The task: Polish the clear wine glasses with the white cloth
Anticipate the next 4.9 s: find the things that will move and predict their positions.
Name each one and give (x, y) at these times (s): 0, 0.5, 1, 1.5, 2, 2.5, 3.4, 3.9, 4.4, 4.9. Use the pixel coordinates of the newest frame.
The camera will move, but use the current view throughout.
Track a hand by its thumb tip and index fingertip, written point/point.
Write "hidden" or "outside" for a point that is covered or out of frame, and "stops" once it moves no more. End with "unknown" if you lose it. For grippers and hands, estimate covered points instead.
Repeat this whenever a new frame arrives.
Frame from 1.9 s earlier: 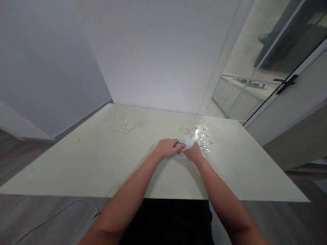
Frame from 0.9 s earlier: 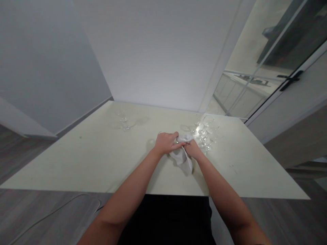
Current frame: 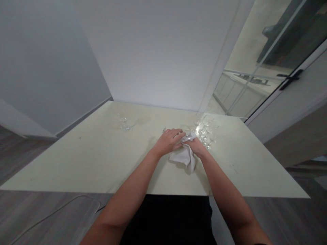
white cloth: (184, 154) (186, 155) (179, 169) (180, 170) (179, 170) (178, 170) (181, 150) (182, 141) (183, 141) (186, 140)
clear wine glass: (176, 137) (171, 130) (183, 126) (193, 129) (199, 128) stops
clear wine glass: (123, 121) (123, 121) (123, 121) (123, 121) (123, 121) (123, 121) (123, 121) (145, 120) (174, 138) (175, 135)
left hand: (181, 144)/(185, 135) (175, 135)/(179, 127) (186, 130)/(180, 120) (193, 138)/(190, 129) (191, 144)/(194, 141) (191, 145)/(194, 141) (134, 122)/(112, 120) (151, 125)/(147, 119) (179, 146)/(175, 138) (176, 139)/(177, 135)
right hand: (183, 142)/(181, 138) (180, 146)/(179, 143) (176, 171)/(170, 166) (175, 170)/(170, 165) (173, 169)/(169, 163) (173, 168)/(168, 163) unknown

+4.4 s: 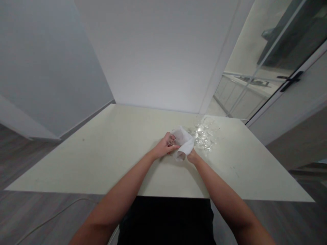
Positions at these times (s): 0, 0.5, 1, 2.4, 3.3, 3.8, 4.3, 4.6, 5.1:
white cloth: (183, 143) (187, 141) (183, 145) (184, 144) (181, 148) (181, 149) (184, 149) (182, 149) (183, 147)
clear wine glass: (174, 140) (176, 137) (175, 138) (183, 139) (181, 139) (180, 139) (178, 142) (181, 139) (183, 138)
left hand: (179, 148)/(176, 140) (177, 141)/(178, 137) (176, 139)/(172, 135) (179, 149)/(180, 143) (169, 134)/(170, 139) (169, 136)/(167, 140) (174, 143)/(170, 140) (169, 135)/(167, 139) (174, 138)/(172, 142)
right hand: (178, 148)/(176, 134) (189, 139)/(187, 135) (179, 152)/(177, 146) (182, 142)/(184, 136) (178, 147)/(183, 137) (179, 146)/(182, 138) (187, 137)/(186, 133) (179, 148)/(183, 137) (181, 146)/(184, 137)

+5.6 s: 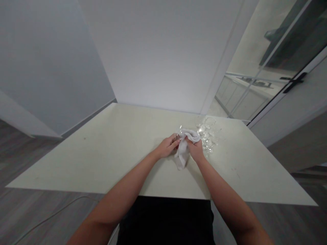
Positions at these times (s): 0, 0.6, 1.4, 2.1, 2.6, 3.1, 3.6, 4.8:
white cloth: (184, 148) (186, 141) (181, 144) (180, 152) (180, 152) (180, 156) (179, 155) (180, 151)
clear wine glass: (182, 136) (180, 140) (177, 140) (178, 139) (177, 140) (177, 140) (172, 132) (171, 134)
left hand: (179, 142)/(182, 142) (185, 144)/(180, 144) (178, 137)/(171, 135) (179, 139)/(179, 130) (181, 139)/(179, 131) (181, 141)/(179, 131) (176, 138)/(171, 126) (162, 124)/(168, 124)
right hand: (184, 141)/(184, 136) (185, 141)/(182, 136) (180, 146)/(178, 145) (178, 149)/(176, 146) (178, 148)/(177, 146) (177, 149)/(174, 147) (181, 140)/(178, 141) (183, 143)/(182, 147)

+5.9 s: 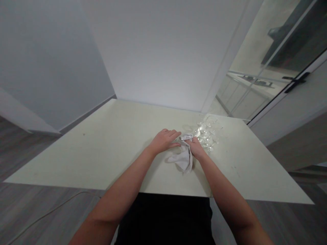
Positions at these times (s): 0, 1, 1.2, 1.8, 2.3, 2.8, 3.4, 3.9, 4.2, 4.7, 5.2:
white cloth: (183, 155) (184, 152) (184, 156) (184, 152) (183, 153) (184, 149) (184, 142) (185, 142) (184, 138) (183, 142) (172, 161)
clear wine glass: (178, 139) (176, 143) (177, 140) (178, 142) (179, 141) (178, 141) (177, 144) (179, 143) (177, 143) (174, 138) (183, 126)
left hand: (181, 147)/(181, 135) (182, 145)/(174, 147) (184, 142)/(178, 139) (185, 144)/(179, 138) (185, 147)/(180, 137) (185, 146)/(180, 138) (185, 149)/(176, 145) (186, 148)/(177, 141) (185, 150)/(176, 142) (181, 144)/(176, 135) (186, 132)/(182, 122)
right hand: (184, 140)/(181, 140) (184, 146)/(185, 147) (185, 141)/(183, 144) (184, 143)/(184, 146) (184, 143)/(183, 147) (183, 143)/(182, 146) (183, 145)/(185, 149) (184, 144)/(185, 145) (180, 148)/(181, 144) (184, 141)/(182, 137) (171, 154)/(169, 153)

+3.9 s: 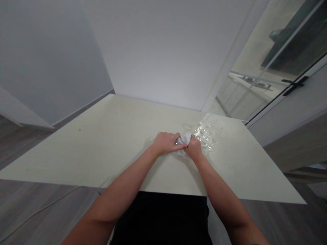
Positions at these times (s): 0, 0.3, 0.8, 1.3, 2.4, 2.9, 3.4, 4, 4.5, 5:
white cloth: (184, 141) (184, 137) (182, 141) (170, 159) (169, 164) (169, 164) (171, 161) (174, 152) stops
clear wine glass: (178, 142) (176, 142) (173, 137) (183, 125) (198, 139) (199, 143) (202, 140) stops
left hand: (185, 147)/(176, 140) (184, 149)/(175, 141) (181, 143)/(175, 134) (186, 131)/(182, 121) (206, 145)/(198, 135) (202, 157)/(195, 151) (189, 143)/(187, 135) (177, 145)/(179, 141) stops
right hand: (183, 143)/(184, 144) (179, 147)/(180, 143) (183, 140)/(181, 136) (170, 153)/(168, 152) (169, 158)/(163, 152) (165, 136)/(166, 136) (174, 143)/(169, 143) (175, 142)/(172, 141) stops

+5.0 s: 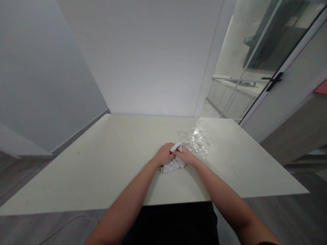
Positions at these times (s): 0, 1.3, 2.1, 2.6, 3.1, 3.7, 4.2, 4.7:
clear wine glass: (198, 144) (198, 144) (198, 144) (198, 144) (199, 144) (138, 132) stops
left hand: (175, 153)/(177, 148) (175, 154)/(177, 148) (175, 154)/(177, 148) (203, 146)/(203, 137) (199, 143)/(196, 141) (138, 128)/(136, 128) (145, 122)/(139, 117) (197, 128)/(195, 121)

